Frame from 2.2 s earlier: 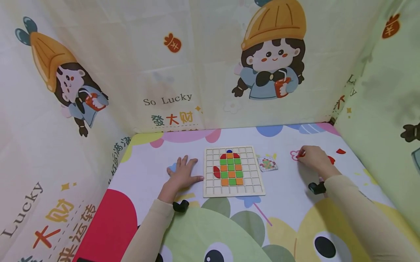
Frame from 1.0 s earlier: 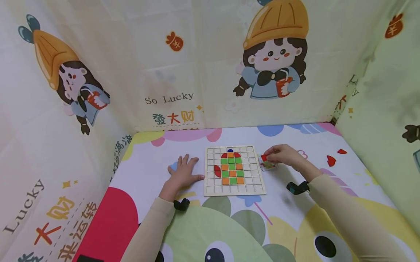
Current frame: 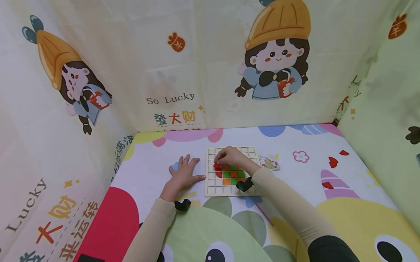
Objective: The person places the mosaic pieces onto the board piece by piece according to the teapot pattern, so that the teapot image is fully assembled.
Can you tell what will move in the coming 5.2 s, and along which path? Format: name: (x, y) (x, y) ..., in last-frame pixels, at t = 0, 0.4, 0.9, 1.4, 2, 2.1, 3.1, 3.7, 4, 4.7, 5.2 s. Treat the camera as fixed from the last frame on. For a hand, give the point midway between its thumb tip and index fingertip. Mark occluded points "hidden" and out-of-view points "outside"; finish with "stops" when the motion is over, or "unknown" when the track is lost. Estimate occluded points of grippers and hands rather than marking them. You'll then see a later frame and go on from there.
red quarter-circle mosaic piece: (327, 186) (327, 186) (327, 186) (327, 186) (327, 186) (327, 186) hidden (320, 188) (300, 182) (277, 182) (258, 179)
right hand: (215, 163) (209, 166) (209, 168) (215, 160) (246, 154) (252, 153) unknown

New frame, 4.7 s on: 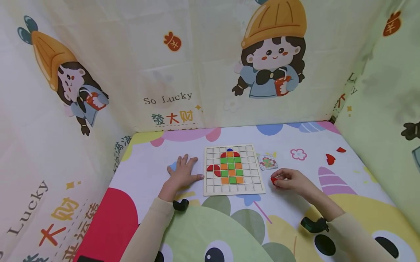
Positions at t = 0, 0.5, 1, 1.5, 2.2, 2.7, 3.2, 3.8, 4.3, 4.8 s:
red quarter-circle mosaic piece: (274, 180) (256, 178) (247, 179) stops
red quarter-circle mosaic piece: (331, 162) (331, 162) (331, 162) (331, 162) hidden hidden (325, 159) (282, 161) (258, 168) (253, 171)
right hand: (274, 182) (255, 177) (248, 178) (254, 171) (314, 157) unknown

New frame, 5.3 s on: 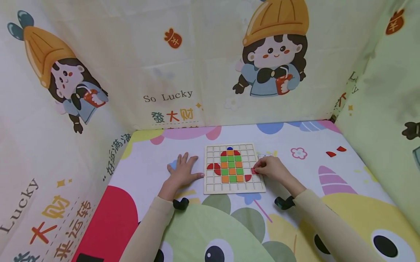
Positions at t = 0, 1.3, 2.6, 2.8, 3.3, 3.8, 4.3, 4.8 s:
red quarter-circle mosaic piece: (331, 154) (331, 154) (331, 154) (331, 154) (331, 154) (311, 162) (278, 158) (257, 160)
right hand: (255, 171) (256, 170) (285, 161) (307, 155) (334, 157) (313, 163) (278, 157) (258, 159)

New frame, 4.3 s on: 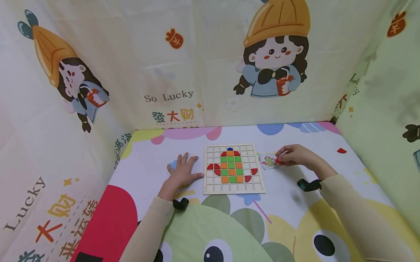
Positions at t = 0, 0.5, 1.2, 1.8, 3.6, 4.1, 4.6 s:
red quarter-circle mosaic piece: (278, 159) (257, 161) (253, 165) stops
red quarter-circle mosaic piece: (341, 151) (341, 151) (341, 151) (341, 151) (330, 151) (297, 147) hidden
right hand: (278, 158) (258, 160) (252, 164) (267, 155) (331, 158) (300, 149) unknown

